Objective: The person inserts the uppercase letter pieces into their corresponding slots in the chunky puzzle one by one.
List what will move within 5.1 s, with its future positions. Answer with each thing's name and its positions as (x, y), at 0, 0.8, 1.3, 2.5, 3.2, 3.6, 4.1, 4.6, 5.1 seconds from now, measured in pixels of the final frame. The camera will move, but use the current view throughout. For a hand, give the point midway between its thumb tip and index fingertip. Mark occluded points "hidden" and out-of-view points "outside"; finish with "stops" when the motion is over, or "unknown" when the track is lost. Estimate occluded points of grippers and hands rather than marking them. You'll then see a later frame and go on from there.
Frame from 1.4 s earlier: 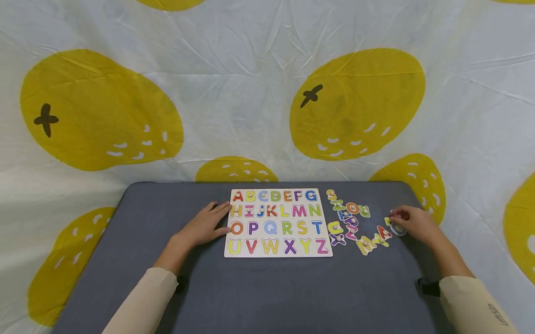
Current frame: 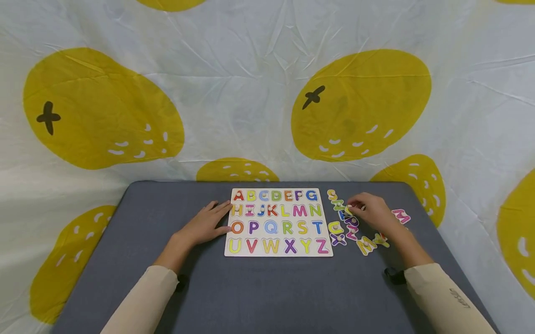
yellow-green letter L piece: (349, 211) (299, 210) (283, 212) stops
pink letter M piece: (401, 216) (401, 216) (401, 216) (401, 216) (401, 216) (400, 215) (398, 214) (398, 214) (387, 206)
right hand: (354, 209) (302, 208) (287, 211) (303, 204) (362, 204) (390, 206) (407, 214) (408, 216) (394, 208)

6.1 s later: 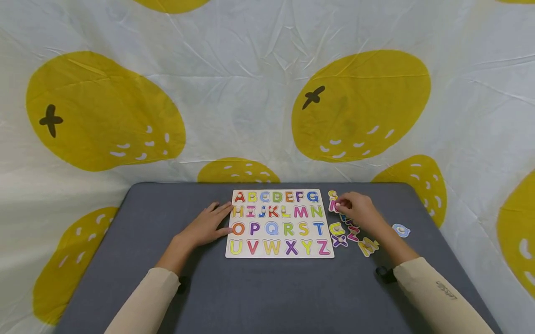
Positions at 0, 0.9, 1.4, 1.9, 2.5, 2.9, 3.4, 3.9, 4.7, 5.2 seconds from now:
pink letter M piece: (335, 205) (299, 213) stops
green letter N piece: (340, 206) (340, 206) (340, 206) (340, 206) (340, 206) (340, 206) (339, 207) (333, 203) (315, 212) (315, 212)
right hand: (342, 207) (306, 212) (304, 213) (313, 208) (347, 202) (351, 204) (346, 207) (341, 205) (321, 213) (321, 214)

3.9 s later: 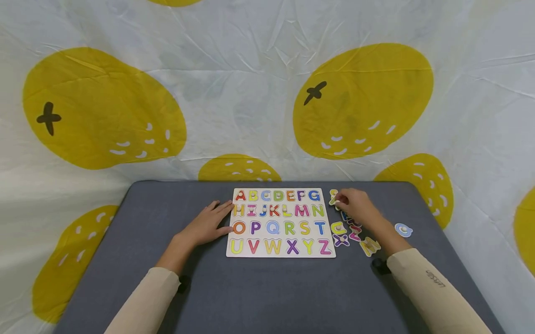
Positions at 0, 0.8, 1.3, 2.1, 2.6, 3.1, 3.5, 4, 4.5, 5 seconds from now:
green letter N piece: (334, 201) (316, 210) stops
orange letter O piece: (356, 209) (356, 209) (356, 209) (355, 208) (354, 208) (354, 206) (342, 205) (318, 210) (289, 215) (263, 221)
right hand: (342, 204) (322, 211) (322, 212) (353, 208) (361, 209) (361, 207) (349, 207) (324, 211) (293, 216) (266, 222)

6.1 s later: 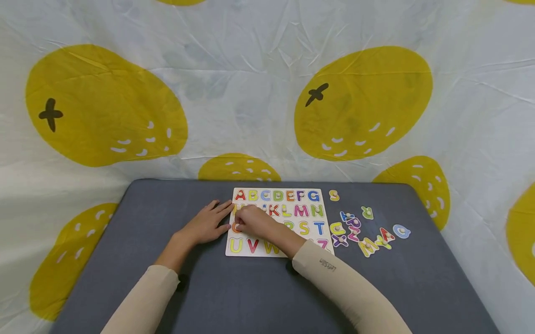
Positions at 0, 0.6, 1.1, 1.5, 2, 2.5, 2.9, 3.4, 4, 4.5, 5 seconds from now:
purple letter P piece: (354, 221) (354, 221) (354, 221) (354, 221) (354, 221) (354, 221) (353, 219) (340, 216) (307, 216) (281, 220) (255, 226)
right hand: (241, 228) (253, 220) (283, 214) (315, 214) (352, 218) (361, 224) (361, 223) (347, 220) (312, 218) (284, 221) (262, 226)

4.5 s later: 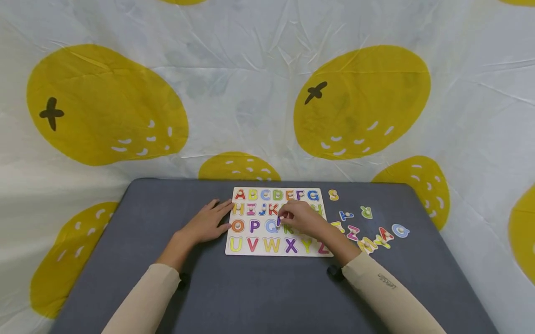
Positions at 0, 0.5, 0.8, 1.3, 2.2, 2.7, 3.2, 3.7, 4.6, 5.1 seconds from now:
purple letter P piece: (281, 219) (256, 225) stops
light blue letter Q piece: (400, 230) (400, 230) (400, 230) (400, 230) (400, 230) (400, 230) (400, 230) (400, 230) (397, 229) (378, 219)
right hand: (284, 221) (262, 225) (257, 225) (255, 225) (310, 215) (347, 217) (378, 220) (402, 227) (403, 230) (384, 221)

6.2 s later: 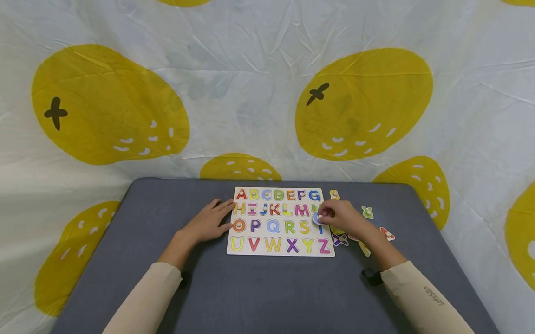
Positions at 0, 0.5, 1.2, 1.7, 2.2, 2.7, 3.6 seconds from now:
light blue letter Q piece: (319, 218) (293, 221) (272, 225) stops
right hand: (324, 220) (298, 222) (278, 227) (276, 228) (283, 223) (325, 217) (372, 214)

